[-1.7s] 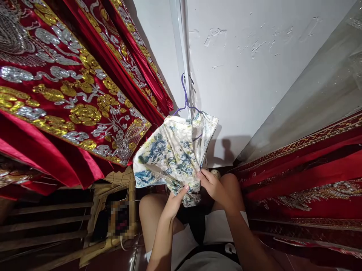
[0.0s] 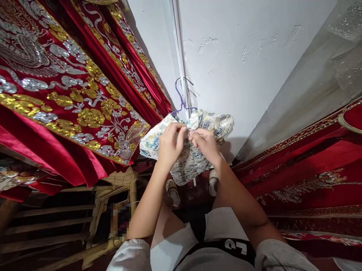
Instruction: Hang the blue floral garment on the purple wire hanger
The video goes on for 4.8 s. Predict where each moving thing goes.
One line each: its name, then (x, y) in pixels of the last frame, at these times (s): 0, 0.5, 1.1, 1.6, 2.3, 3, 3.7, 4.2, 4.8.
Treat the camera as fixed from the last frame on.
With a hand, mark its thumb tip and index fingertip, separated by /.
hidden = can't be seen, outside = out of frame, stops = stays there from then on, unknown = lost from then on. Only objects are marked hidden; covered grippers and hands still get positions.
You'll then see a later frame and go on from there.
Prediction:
blue floral garment: (188, 147) (193, 142) (202, 177) (197, 170) (186, 164) (193, 155) (195, 152) (194, 152) (160, 204)
purple wire hanger: (183, 109) (183, 109) (183, 109) (183, 109) (183, 109) (187, 111) (184, 111) (181, 111) (136, 182)
right hand: (190, 133)/(190, 142) (194, 165)/(196, 173) (199, 156)/(197, 164) (199, 141)/(196, 134) (205, 144)/(207, 147) (222, 122)/(223, 112) unknown

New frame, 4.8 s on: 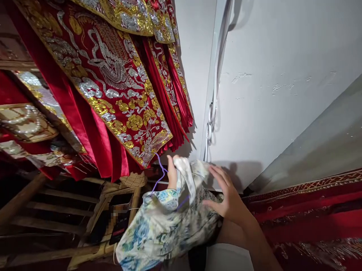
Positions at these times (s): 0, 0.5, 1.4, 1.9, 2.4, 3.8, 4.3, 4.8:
blue floral garment: (170, 218) (196, 184) (201, 170) (213, 167) (209, 168) (209, 205) (209, 193) (206, 187)
purple wire hanger: (159, 188) (224, 155) (214, 139) stops
left hand: (170, 153)/(179, 164) (188, 176)/(197, 174) (205, 205)/(201, 194) (209, 202)/(208, 200) (213, 201)/(211, 205) (220, 193)/(222, 195) (202, 198)/(203, 197) (173, 177)/(171, 173)
right hand: (204, 210)/(204, 176) (236, 180)/(241, 163) (207, 196)/(212, 207) (206, 199)/(213, 213) (218, 137)/(218, 148) (225, 177)/(207, 187) (215, 154)/(212, 150) (234, 163)/(247, 170)

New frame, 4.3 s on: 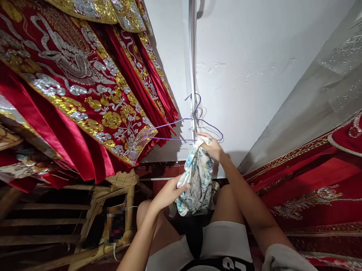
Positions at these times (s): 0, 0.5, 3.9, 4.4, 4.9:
blue floral garment: (197, 179) (194, 175) (183, 165) (190, 156) (196, 155)
left hand: (190, 185)/(192, 184) (162, 170)/(160, 167) (176, 187)/(180, 186) (186, 186)/(182, 182) (202, 190)/(200, 197)
right hand: (200, 144)/(197, 140) (218, 150)/(229, 154) (192, 190)/(193, 198) (199, 186)/(201, 195) (198, 148)/(198, 158)

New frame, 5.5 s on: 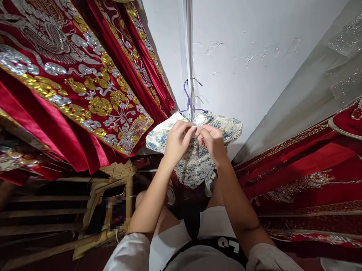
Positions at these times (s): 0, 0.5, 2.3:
blue floral garment: (193, 147) (195, 139) (183, 163)
right hand: (198, 129)/(197, 136) (197, 161)/(198, 168) (205, 136)/(210, 140)

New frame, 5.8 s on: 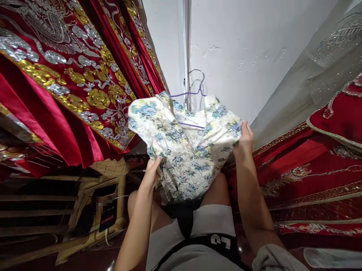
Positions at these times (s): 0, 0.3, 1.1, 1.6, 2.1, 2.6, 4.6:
purple wire hanger: (195, 102) (187, 115) stops
right hand: (246, 121)/(238, 123) (238, 127)/(231, 128) (183, 158)/(188, 163) (191, 151)/(192, 157) (191, 167)/(196, 172) (194, 161)/(198, 164) (193, 161)/(198, 164)

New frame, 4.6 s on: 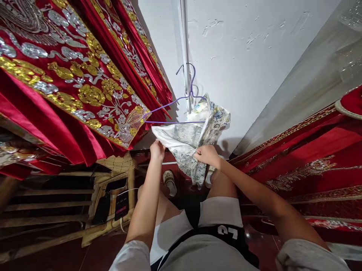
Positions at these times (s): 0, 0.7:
blue floral garment: (195, 137) (193, 158)
left hand: (162, 135)/(162, 136) (194, 135)/(195, 126)

